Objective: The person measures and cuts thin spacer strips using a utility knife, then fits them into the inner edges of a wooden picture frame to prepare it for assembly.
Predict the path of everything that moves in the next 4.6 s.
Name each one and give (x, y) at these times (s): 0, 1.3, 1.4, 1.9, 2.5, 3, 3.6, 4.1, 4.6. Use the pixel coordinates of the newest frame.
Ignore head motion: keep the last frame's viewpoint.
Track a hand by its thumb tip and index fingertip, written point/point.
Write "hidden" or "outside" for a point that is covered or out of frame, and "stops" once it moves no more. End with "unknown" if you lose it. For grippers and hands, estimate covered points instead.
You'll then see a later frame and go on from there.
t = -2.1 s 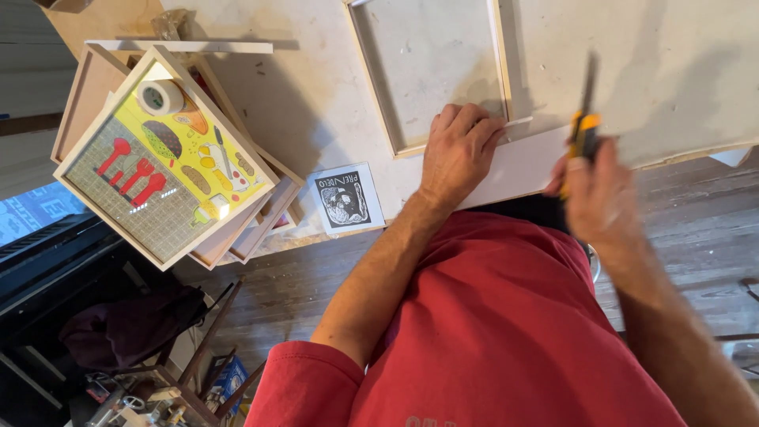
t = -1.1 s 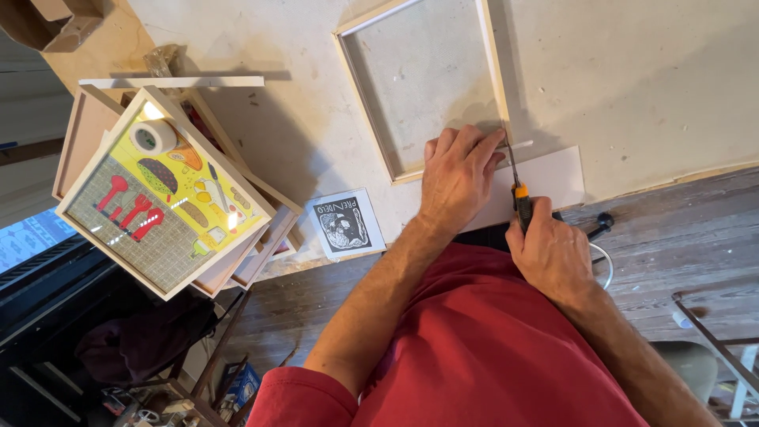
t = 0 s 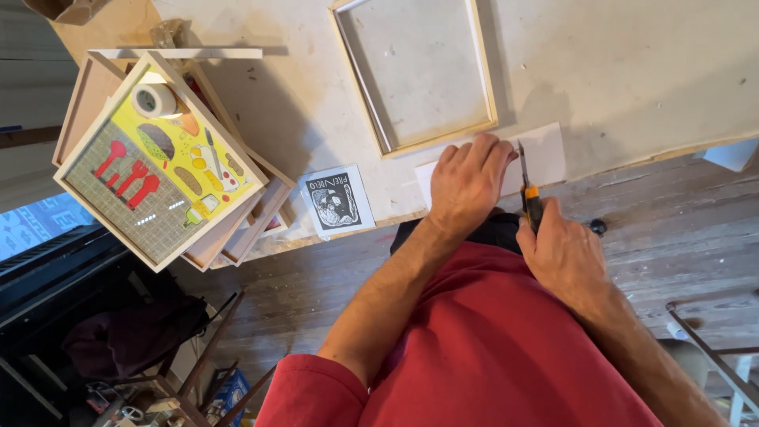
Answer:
orange and black utility knife: (531, 199) (526, 214) (525, 213) (527, 220) (528, 216) (526, 218) (529, 231) (654, 118) (651, 136)
thin white spacer strip: hidden (466, 182) (466, 181) (466, 180) (432, 201) (430, 201) (431, 202) (445, 195) (462, 186)
left hand: (513, 150)/(506, 151) (532, 192)/(506, 202) (529, 187)/(507, 199) (523, 179)/(513, 201) (512, 183)/(495, 193) (510, 176)/(508, 179) (513, 180)/(510, 183) (451, 199)/(447, 193) (444, 192)/(440, 191)
right hand: (525, 225)/(542, 218) (521, 235)/(537, 233) (521, 234)/(536, 233) (521, 235)/(537, 235) (522, 236)/(536, 233) (526, 238)/(538, 236) (521, 254)/(543, 244) (630, 144)/(690, 105) (508, 176)/(507, 158)

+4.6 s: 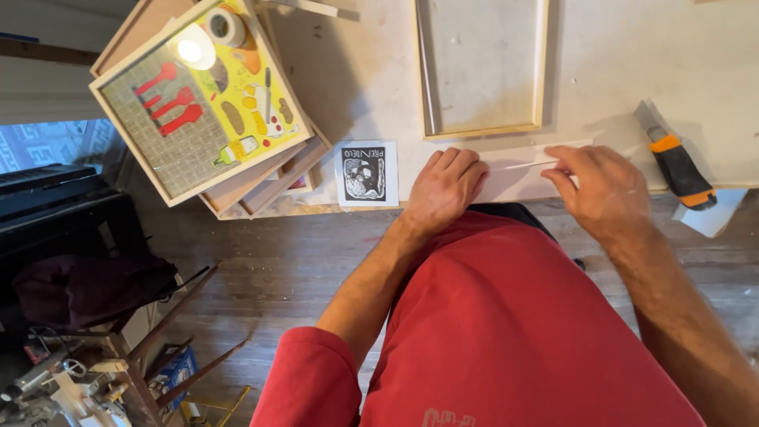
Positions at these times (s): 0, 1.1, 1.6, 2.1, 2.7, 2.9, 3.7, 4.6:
light wooden picture frame: (483, 57) (483, 57) (483, 57) (483, 57) (483, 57) (483, 57) (482, 54) (546, 28)
clear glass pane: (483, 57) (483, 57) (483, 57) (483, 57) (483, 57) (483, 57) (482, 54) (543, 28)
thin white spacer strip: (504, 168) (469, 126) (440, 128) (441, 128) (479, 122) (479, 122) (479, 122) (515, 133)
thin white spacer strip: (427, 65) (427, 65) (427, 65) (427, 65) (427, 65) (427, 65) (427, 65) (442, 40)
thin white spacer strip: (538, 59) (538, 59) (538, 59) (538, 59) (538, 59) (538, 59) (538, 59) (648, 10)
left hand: (487, 170)/(482, 169) (413, 118)/(416, 111) (507, 128)/(517, 120) (507, 117)/(522, 116) (428, 111)/(420, 97) (395, 119)/(396, 107) (431, 138)/(412, 108) (433, 124)/(432, 85)
right hand: (546, 168)/(550, 151) (526, 121)/(524, 119) (548, 130)/(530, 104) (550, 123)/(535, 104) (558, 131)/(565, 99) (553, 132)/(561, 103) (531, 132)/(550, 92) (609, 144)/(618, 99)

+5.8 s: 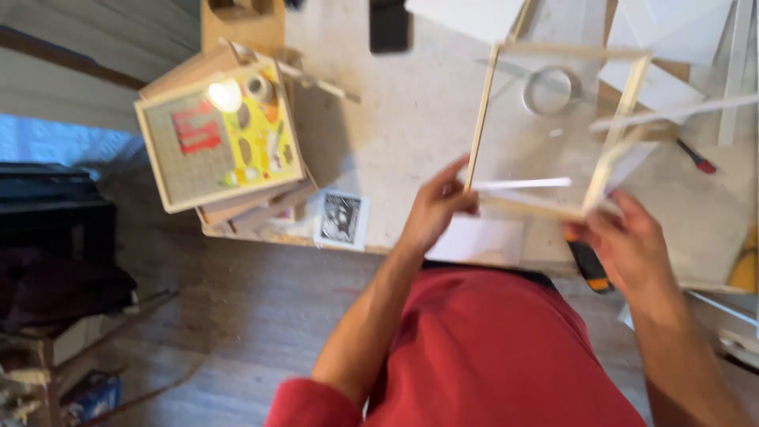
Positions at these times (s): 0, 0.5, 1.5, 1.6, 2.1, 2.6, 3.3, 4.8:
light wooden picture frame: (553, 130) (528, 147) (457, 126) (459, 128) (460, 130) (468, 119) (454, 131) (451, 129)
clear glass pane: (553, 130) (526, 146) (457, 125) (460, 127) (460, 130) (469, 121) (447, 128) (430, 131)
thin white spacer strip: hidden hidden (543, 145) (554, 128) (632, 146) stops
thin white spacer strip: (522, 184) (505, 198) (450, 186) (450, 188) (449, 188) (457, 183) (437, 185) (429, 173)
thin white spacer strip: hidden (510, 222) (456, 202) (458, 204) (460, 206) (509, 206) (564, 159) (564, 159)
left hand: (475, 195)/(471, 158) (472, 202)/(465, 170) (417, 191)/(407, 159) (418, 192)/(409, 160) (419, 194)/(410, 161) (425, 186)/(415, 152) (398, 192)/(400, 167) (446, 205)/(400, 159)
right hand: (587, 212)/(586, 195) (569, 213)/(572, 192) (568, 154)/(574, 151) (572, 138)/(581, 133) (578, 170)/(589, 158) (549, 226)/(549, 228) (503, 155)/(503, 137) (446, 174)/(439, 92)

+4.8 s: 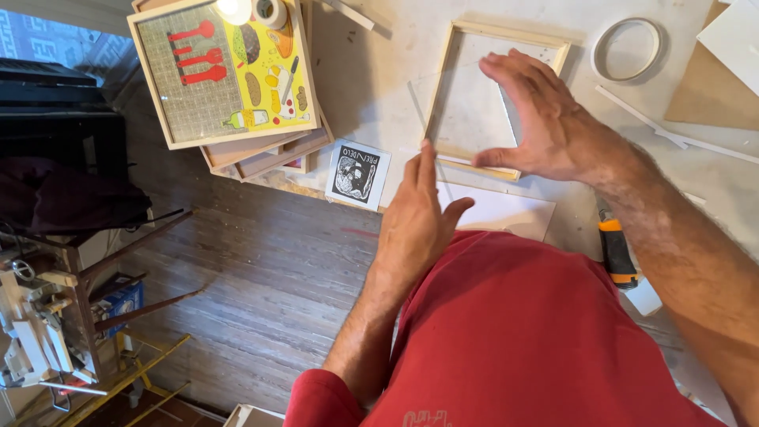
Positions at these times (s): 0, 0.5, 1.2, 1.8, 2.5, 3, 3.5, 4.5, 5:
clear glass pane: (467, 119) (484, 113) (522, 101) (529, 123) (490, 121) (484, 107) (486, 99) stops
thin white spacer strip: (457, 160) (426, 128) (391, 92) (375, 89) (375, 89) (375, 89) (375, 89) (375, 89) (381, 83)
thin white spacer strip: (695, 198) (695, 198) (695, 198) (695, 198) (695, 198) (695, 198) (695, 198) (695, 198) (601, 174)
left hand: (471, 201)/(425, 141) (422, 162)/(433, 142) (389, 123)/(379, 98) (498, 69)/(510, 28) (436, 86)/(440, 84) (434, 76)/(412, 119) (434, 69)/(415, 112) (418, 147)/(423, 125) (389, 122)/(384, 102)
right hand: (477, 168)/(486, 65) (496, 101)/(507, 21) (523, 91)/(553, 19) (540, 203)/(573, 159) (513, 155)/(564, 116) (507, 133)/(545, 111) (508, 119)/(541, 103) (586, 177)/(595, 160) (644, 173)/(645, 177)

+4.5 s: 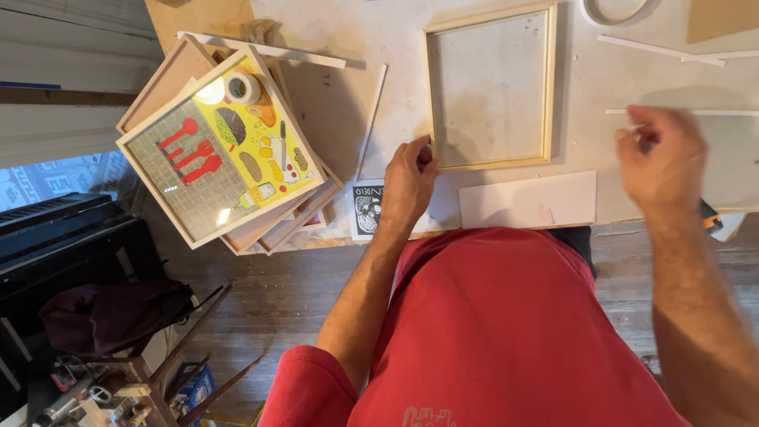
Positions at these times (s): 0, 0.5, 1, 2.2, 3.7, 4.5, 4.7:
thin white spacer strip: (371, 122) (375, 114) (374, 115) (373, 111) (469, 109) (439, 83) (438, 80)
thin white spacer strip: (700, 113) (628, 127) (564, 140) (548, 102) (489, 182) (550, 81) (550, 81)
left hand: (434, 163)/(432, 139) (396, 149)/(384, 131) (373, 138)/(370, 132) (371, 136)/(368, 130) (478, 135)/(476, 122) (437, 116)/(426, 96) (436, 114)/(433, 106)
right hand: (627, 132)/(632, 111) (691, 104)/(695, 108) (560, 156)/(566, 150) (546, 111)/(553, 108) (492, 179)/(488, 164) (530, 188)/(527, 177) (567, 166)/(561, 160)

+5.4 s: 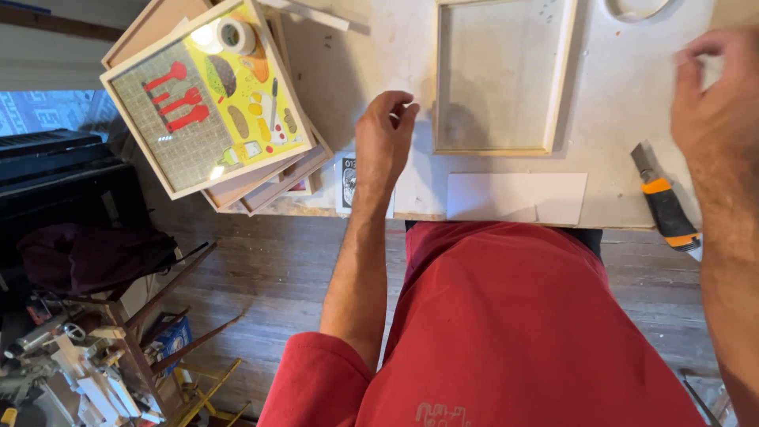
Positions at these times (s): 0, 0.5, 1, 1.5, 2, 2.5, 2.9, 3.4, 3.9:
thin white spacer strip: (545, 113) (471, 145) (492, 146) (448, 147) (447, 146) (487, 148) stops
thin white spacer strip: (743, 59) (743, 59) (743, 59) (743, 59) (743, 59) (736, 71) (538, 32) outside outside
left hand: (414, 110)/(413, 103) (434, 149)/(437, 130) (461, 151)/(464, 144) (509, 150)/(530, 142) (513, 151)/(525, 147) (429, 114)/(427, 100) (420, 79)/(416, 59) (421, 79)/(429, 46) outside
right hand: (677, 61)/(682, 62) (496, 140)/(500, 145) (558, 135)/(557, 119) (553, 148)/(550, 142) (551, 156)/(549, 134) (747, 73)/(749, 80) (561, 36)/(565, 37) outside (575, 6)/outside

